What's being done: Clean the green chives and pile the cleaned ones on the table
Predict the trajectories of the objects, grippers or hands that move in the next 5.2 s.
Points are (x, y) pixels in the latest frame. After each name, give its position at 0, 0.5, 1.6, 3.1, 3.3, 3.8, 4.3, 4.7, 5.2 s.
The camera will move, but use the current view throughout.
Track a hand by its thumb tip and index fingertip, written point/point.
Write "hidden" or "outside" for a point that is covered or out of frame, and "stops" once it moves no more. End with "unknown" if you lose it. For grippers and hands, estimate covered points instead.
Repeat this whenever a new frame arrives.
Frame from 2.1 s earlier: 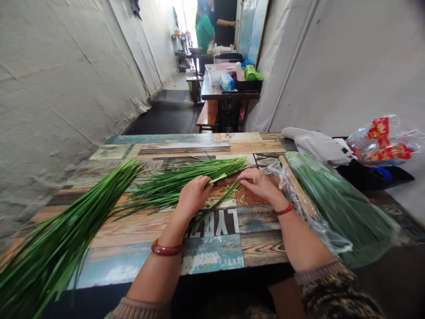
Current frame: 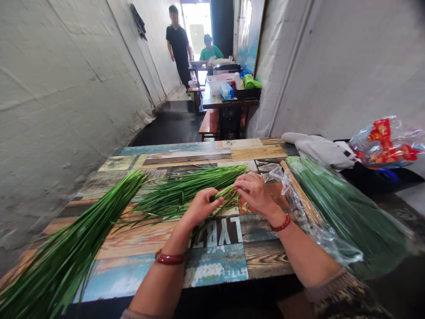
left hand: (224, 198)/(219, 206) (224, 197)/(217, 206) (219, 192)/(219, 196) (225, 195)/(222, 202) (220, 190)/(217, 198) (219, 191)/(219, 190) (213, 185)/(216, 186) (225, 197)/(222, 201) (221, 194)/(214, 202)
right hand: (236, 188)/(233, 189) (247, 180)/(244, 183) (242, 185)/(241, 186) (247, 176)/(243, 179) (250, 174)/(249, 184) (246, 190)/(243, 189) (245, 184)/(243, 186) (235, 189)/(233, 186) (247, 176)/(242, 176)

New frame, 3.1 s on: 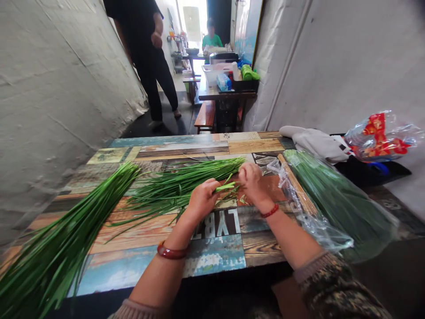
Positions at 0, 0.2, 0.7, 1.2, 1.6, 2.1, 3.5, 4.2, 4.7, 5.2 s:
small bunch of green chives: (187, 199) (186, 196) (186, 198) (183, 197) (187, 200) (185, 198) (178, 193) (183, 195) stops
left hand: (222, 188)/(219, 195) (217, 183)/(215, 191) (216, 184)/(217, 183) (210, 178)/(213, 179) (223, 190)/(220, 194) (218, 187)/(211, 195) (203, 185)/(207, 182) (208, 188)/(213, 182) (209, 188)/(214, 184) (211, 191)/(215, 185)
right hand: (245, 169)/(240, 172) (248, 167)/(247, 177) (243, 183)/(241, 183) (242, 177)/(241, 179) (233, 182)/(231, 179) (245, 169)/(240, 168) (248, 167)/(246, 174) (232, 183)/(233, 185) (234, 183)/(229, 183) (226, 194)/(230, 189)

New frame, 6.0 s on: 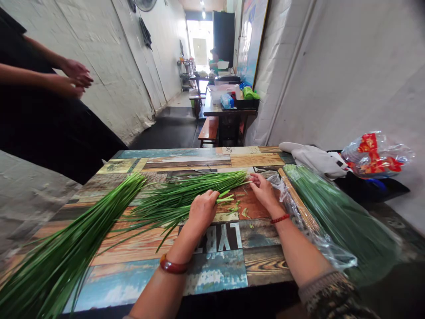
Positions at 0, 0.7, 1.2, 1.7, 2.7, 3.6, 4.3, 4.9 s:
left hand: (213, 203)/(218, 198) (212, 200)/(220, 192) (217, 199)/(224, 189) (226, 195)/(227, 196) (223, 202)/(227, 202) (224, 198)/(224, 200) (221, 199)/(223, 197) (223, 203)/(225, 203)
right hand: (251, 183)/(249, 175) (253, 178)/(252, 172) (251, 184)/(248, 178) (251, 182)/(244, 179) (243, 186)/(241, 176) (243, 183)/(243, 179) (240, 189)/(239, 183) (243, 183)/(243, 181)

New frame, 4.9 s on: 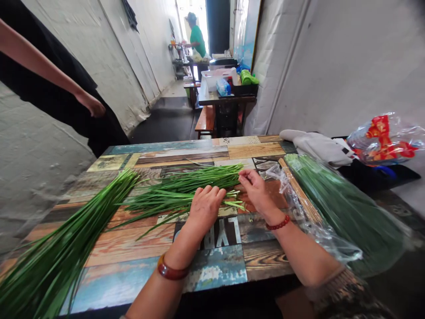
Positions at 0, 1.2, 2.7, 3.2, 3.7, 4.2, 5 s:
left hand: (220, 198)/(222, 199) (216, 190)/(218, 190) (226, 193)/(221, 202) stops
right hand: (240, 177)/(241, 174) (248, 179)/(247, 178) (231, 191)/(229, 172) (242, 179)/(241, 167) (237, 185)/(236, 187) (235, 187)/(235, 180) (231, 187)/(230, 190)

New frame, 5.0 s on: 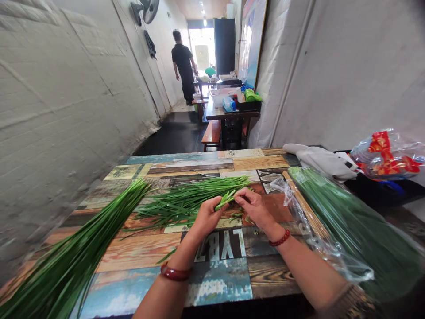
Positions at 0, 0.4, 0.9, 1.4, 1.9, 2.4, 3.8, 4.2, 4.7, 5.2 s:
left hand: (229, 203)/(224, 212) (231, 205)/(224, 214) (230, 205)/(225, 213) (229, 204)/(225, 212) (230, 205)/(226, 213) (229, 204)/(223, 212) (227, 217)/(233, 212) (222, 208)/(225, 209) (233, 216)/(234, 216) (231, 220)/(235, 218)
right hand: (236, 197)/(235, 201) (233, 203)/(233, 204) (240, 192)/(239, 196) (244, 200)/(241, 196) (241, 194)/(241, 198) (250, 188)/(251, 196) (241, 198)/(238, 187) (247, 195)/(240, 177) (241, 199)/(237, 189) (240, 199)/(235, 192)

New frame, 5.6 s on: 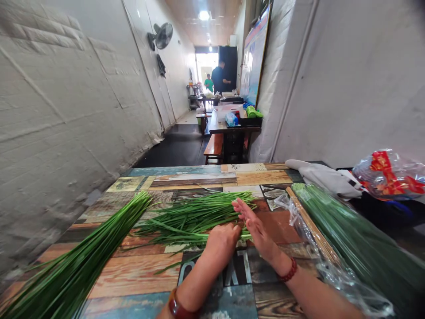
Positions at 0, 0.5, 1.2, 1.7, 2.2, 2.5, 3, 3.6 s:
small bunch of green chives: (201, 237) (199, 238) (195, 233) (173, 217) (191, 224) (203, 224) (199, 231) (199, 231)
left hand: (235, 234)/(237, 234) (232, 233)/(237, 231) (222, 223)/(226, 220) (197, 194)/(195, 196) (224, 212)/(228, 202) (230, 209)/(230, 208) (227, 218)/(231, 211) (228, 215)/(233, 217)
right hand: (248, 220)/(239, 201) (239, 219)/(232, 208) (254, 205)/(246, 210) (245, 219)/(240, 213) (264, 197)/(258, 204) (253, 211)/(252, 216) (261, 207)/(256, 206) (258, 203)/(255, 202)

